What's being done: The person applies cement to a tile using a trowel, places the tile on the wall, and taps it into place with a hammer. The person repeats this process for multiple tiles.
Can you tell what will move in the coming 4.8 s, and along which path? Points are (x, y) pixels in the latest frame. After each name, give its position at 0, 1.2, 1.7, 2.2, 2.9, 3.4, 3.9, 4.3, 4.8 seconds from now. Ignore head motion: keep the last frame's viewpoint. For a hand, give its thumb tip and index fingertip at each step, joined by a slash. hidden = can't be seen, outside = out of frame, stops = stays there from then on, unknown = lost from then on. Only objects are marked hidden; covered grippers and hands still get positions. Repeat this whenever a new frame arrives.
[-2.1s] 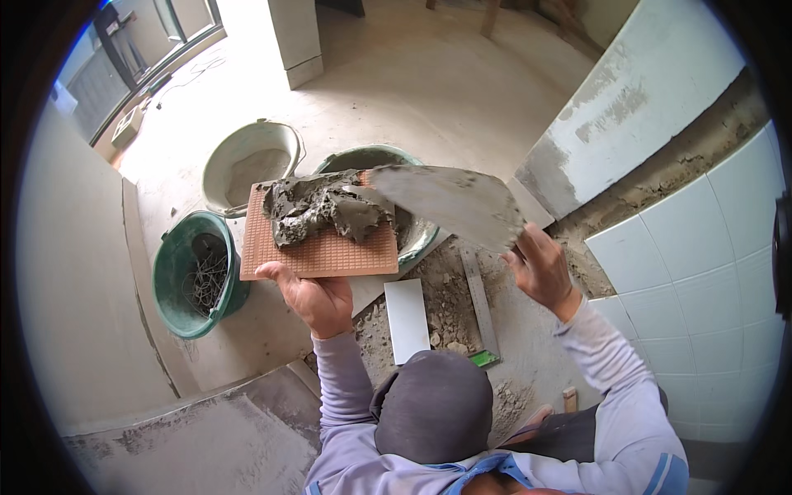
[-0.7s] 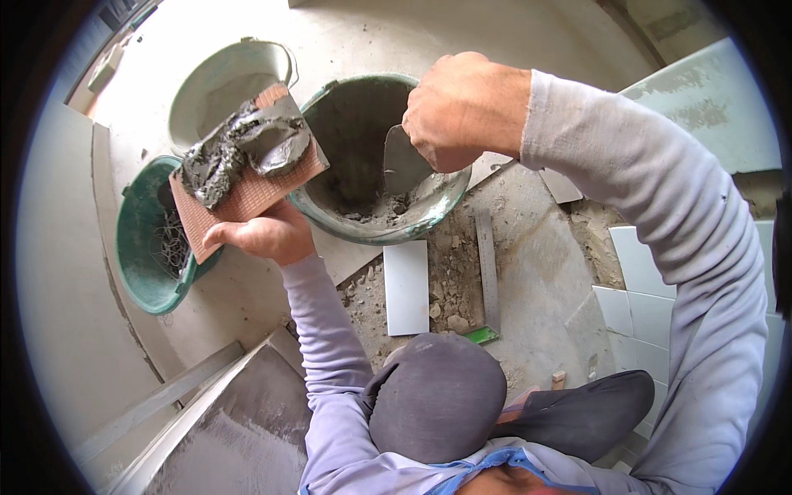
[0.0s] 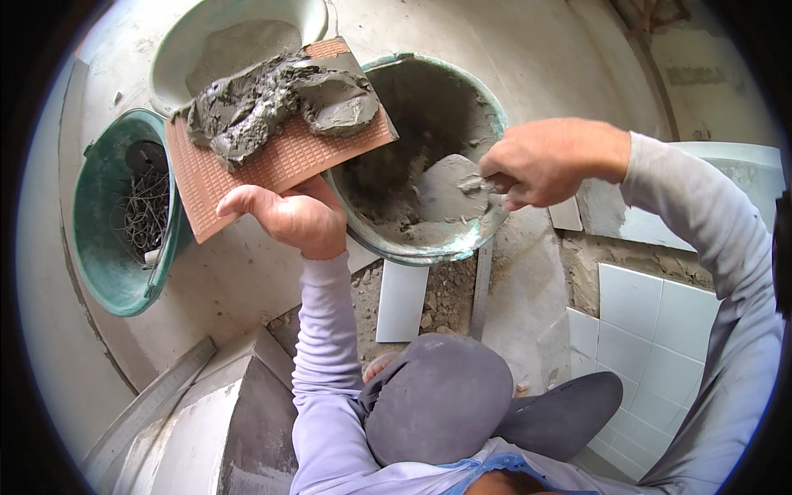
ceramic tile with cement on its terracotta back: (278, 130) (273, 180) (246, 155) (267, 141) (272, 148) (263, 152) (392, 202) (440, 248) (455, 242)
steel trowel with wooden handle: (455, 188) (519, 142) (489, 118) (397, 155) (425, 188) (450, 200) (616, 183) (564, 249) (510, 236)
left hand: (211, 206)/(224, 147) (189, 274)/(198, 193) (166, 262)/(181, 158) (197, 223)/(215, 141) (222, 223)/(236, 151) (198, 237)/(207, 162) (287, 307)/(309, 168) (333, 396)/(382, 170) (309, 379)/(345, 163)
right hand: (514, 203)/(523, 189) (597, 243)/(571, 207) (554, 183)/(538, 154) (459, 163)/(461, 157) (503, 198)/(513, 187) (544, 253)/(520, 235) (597, 323)/(633, 278) (553, 340)/(596, 334) (528, 312)/(556, 312)

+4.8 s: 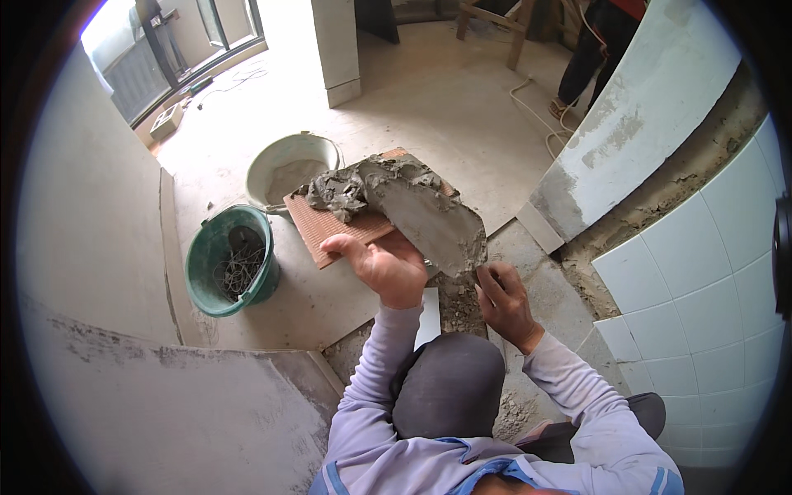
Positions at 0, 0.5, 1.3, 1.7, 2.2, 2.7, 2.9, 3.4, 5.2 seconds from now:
ceramic tile with cement on its terracotta back: (365, 207) (341, 200) (382, 207) (363, 199) (332, 207) (336, 216) (336, 216) (327, 221) (328, 222)
steel trowel with wooden handle: (433, 229) (488, 211) (487, 228) (518, 197) (424, 206) (419, 214) (422, 220) (402, 184) (407, 203)
left hand: (318, 240)/(334, 196) (294, 243)/(306, 195) (312, 236)/(343, 197) (291, 224)/(321, 187) (281, 238)/(298, 205) (289, 254)/(300, 221) (291, 254)/(302, 222) (293, 260)/(296, 226) (302, 262)/(303, 234)
right hand: (486, 286)/(479, 262) (544, 267)/(541, 236) (534, 279)/(530, 252) (557, 252)/(557, 224) (462, 194)/(473, 191) (453, 193)/(465, 191) (452, 200)/(465, 197) (434, 182)/(442, 184) (439, 209)/(444, 210)

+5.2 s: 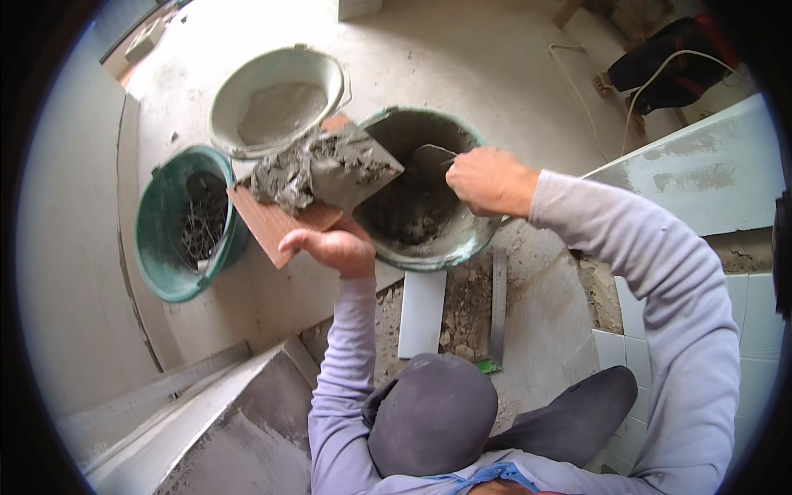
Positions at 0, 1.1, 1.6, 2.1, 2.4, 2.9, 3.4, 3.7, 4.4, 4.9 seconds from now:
ceramic tile with cement on its terracotta back: (314, 182) (310, 193) (441, 195) (514, 264) (573, 311) (561, 317) (538, 311) (503, 222) (475, 202) (479, 209)
steel trowel with wooden handle: (431, 167) (479, 200) (552, 209) (589, 221) (605, 214) (583, 232) (587, 253) (644, 218) (552, 270) (535, 261)
left hand: (273, 246)/(277, 194) (231, 274)/(247, 194) (343, 245)/(378, 178) (387, 204)/(475, 166) (482, 190)/(573, 187) (483, 231)/(545, 208) (435, 241)/(507, 205) (385, 223)/(443, 165) (406, 239)/(416, 185) (413, 238)/(454, 200)
right hand: (474, 186)/(479, 188) (558, 258)/(537, 240) (608, 315)/(609, 270) (653, 278)/(669, 259) (635, 265)/(653, 247) (608, 278)/(631, 267) (601, 297)/(624, 283) (676, 329)/(677, 306) (637, 333)/(640, 315) (614, 321)/(628, 309)

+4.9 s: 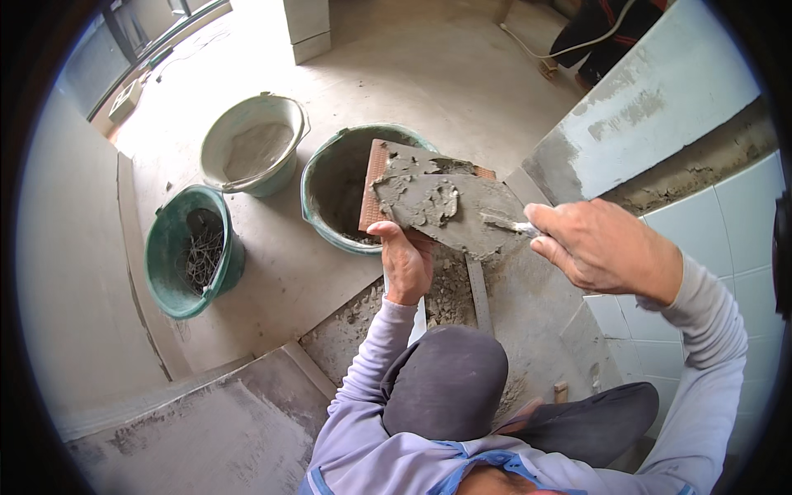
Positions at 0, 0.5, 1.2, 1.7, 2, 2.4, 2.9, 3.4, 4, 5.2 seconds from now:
ceramic tile with cement on its terracotta back: (418, 192) (411, 191) (418, 206) (385, 201) (423, 225) (434, 240) (301, 222) (238, 239) (245, 243) (288, 239)
steel trowel with wooden handle: (458, 213) (506, 214) (519, 213) (550, 239) (534, 170) (497, 233) (491, 170) (379, 155) (367, 169) (394, 155)
left hand: (366, 224)/(399, 191) (343, 227)/(377, 194) (329, 228)/(365, 188) (296, 222)/(330, 186) (324, 210)/(369, 178) (325, 232)/(385, 191) (219, 255)/(255, 204) (180, 300)/(194, 250) (184, 303)/(195, 256) (214, 273)/(235, 228)
right hand: (548, 246)/(562, 235) (600, 252)/(601, 231) (598, 251)/(591, 231) (607, 278)/(603, 264) (555, 237)/(568, 217) (513, 256)/(517, 238) (538, 218)/(543, 206) (415, 160)/(422, 159) (397, 183)/(405, 180) (466, 205)/(461, 184)

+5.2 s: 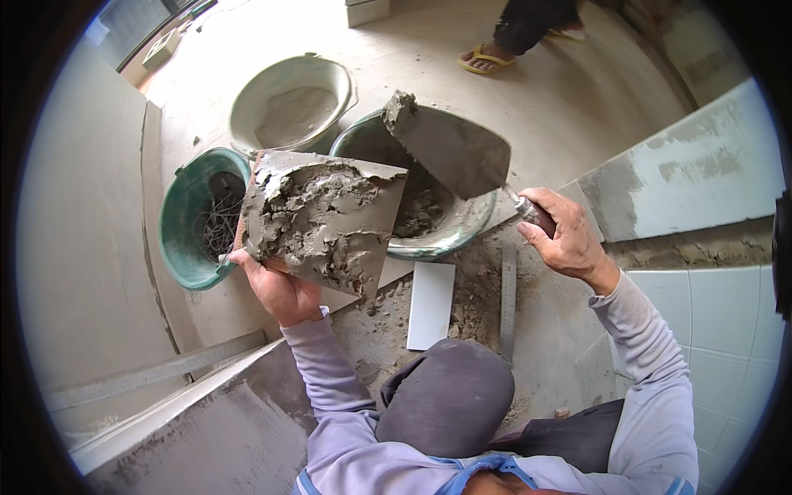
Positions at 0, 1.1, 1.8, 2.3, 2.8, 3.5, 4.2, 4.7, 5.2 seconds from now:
ceramic tile with cement on its terracotta back: (322, 223) (419, 157) (628, 314) (579, 317) (557, 321) (580, 317) (603, 312) (606, 310) (600, 308)
steel trowel with wooden handle: (458, 151) (460, 209) (464, 225) (466, 237) (466, 237) (426, 205) (427, 203) (422, 211) (412, 201)
left hand: (234, 250)/(262, 203) (268, 215)/(365, 162) (649, 256)/(649, 272) (557, 286)/(573, 290) (537, 298)/(547, 308) (584, 291)/(599, 309) (582, 286)/(604, 303) (584, 283)/(606, 299) (576, 282)/(598, 299)
right hand: (527, 225)/(526, 201) (420, 245)/(420, 251) (635, 407)/(632, 393) (546, 406)/(542, 397) (584, 406)/(573, 402) (447, 231)/(457, 226) (488, 182)/(485, 170) (480, 179)/(481, 177) (490, 200)/(480, 181)

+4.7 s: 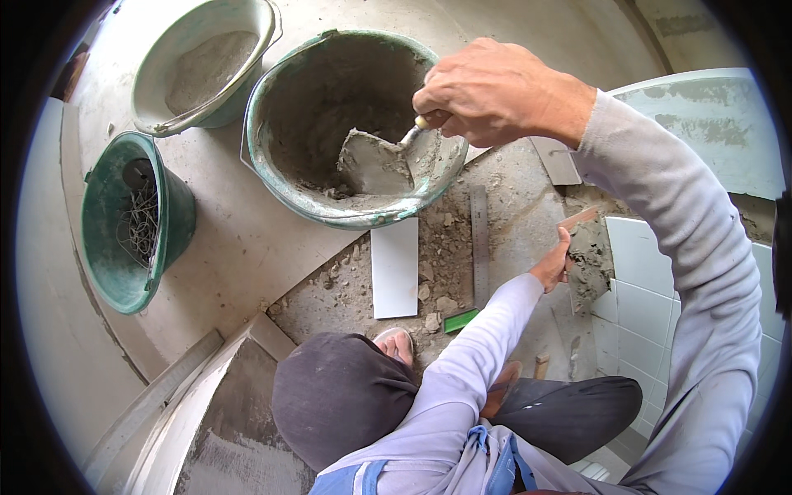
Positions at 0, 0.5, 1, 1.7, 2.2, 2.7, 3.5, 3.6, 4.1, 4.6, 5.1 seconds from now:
ceramic tile with cement on its terracotta back: (587, 257) (579, 255) (528, 249) (527, 240) (553, 247) (549, 230) (491, 225) (495, 226) (498, 222) (503, 232) (512, 234)
steel trowel with wooden handle: (377, 162) (363, 150) (621, 214) (489, 181) (367, 149) (355, 183) (611, 277) (603, 306) (594, 306) (599, 306) (597, 315)
left hand: (563, 229)/(585, 245) (554, 227)/(576, 244) (492, 217)/(515, 223) (490, 207)/(519, 215) (515, 212)/(541, 228) (510, 203)/(540, 216) (466, 194)/(489, 199) (461, 195)/(486, 201) (461, 188)/(486, 196) (471, 196)/(493, 204) (480, 199)/(501, 206)
right hand: (453, 116)/(454, 114) (468, 143)/(452, 119) (640, 288)/(642, 264) (578, 205)/(585, 185) (433, 132)/(436, 131) (439, 169)/(455, 155) (611, 338)/(615, 324) (593, 357)/(596, 348) (573, 329)/(566, 330) stops

